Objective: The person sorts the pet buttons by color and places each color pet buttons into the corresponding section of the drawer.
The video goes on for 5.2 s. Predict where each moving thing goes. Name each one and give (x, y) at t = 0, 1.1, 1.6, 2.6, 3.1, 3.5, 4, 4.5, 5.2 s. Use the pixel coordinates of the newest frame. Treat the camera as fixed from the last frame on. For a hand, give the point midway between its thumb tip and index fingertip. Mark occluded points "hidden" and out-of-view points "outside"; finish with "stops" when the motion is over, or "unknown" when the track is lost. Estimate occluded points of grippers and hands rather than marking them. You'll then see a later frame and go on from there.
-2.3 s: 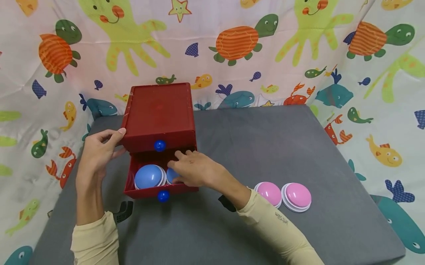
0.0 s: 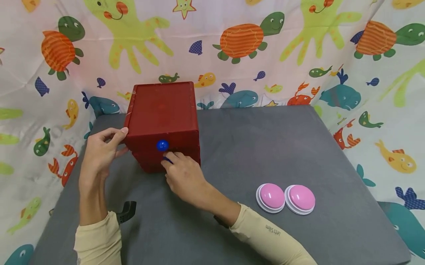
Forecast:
red drawer with blue knob: (159, 167) (170, 166) (170, 174) (171, 179) (170, 185) stops
right hand: (167, 168) (170, 174) (170, 193) (170, 207) (170, 220) (168, 217) (203, 192) (254, 185) (260, 191)

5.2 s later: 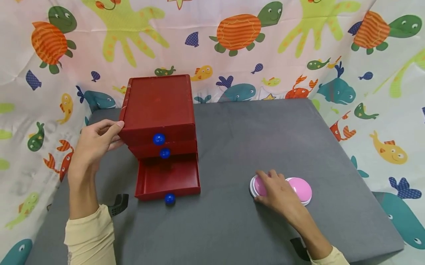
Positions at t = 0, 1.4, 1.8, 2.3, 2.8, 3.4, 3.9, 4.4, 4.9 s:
pink pet button: (264, 188) (160, 179) (152, 175) (152, 182) (152, 183) (157, 182) stops
pink pet button: (299, 191) (299, 191) (299, 191) (299, 191) (299, 191) (299, 191) (299, 191) (295, 189) (236, 173)
right hand: (257, 185) (159, 179) (148, 176) (148, 181) (152, 181) (220, 161) (271, 172) (287, 185) (234, 173)

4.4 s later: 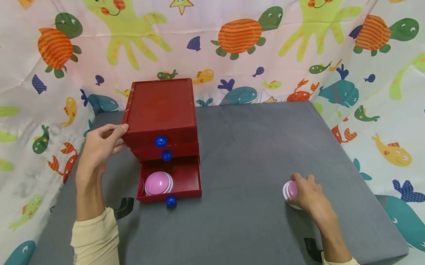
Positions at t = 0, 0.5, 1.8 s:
pink pet button: (296, 193) (237, 176) (182, 182)
right hand: (288, 189) (234, 176) (180, 176)

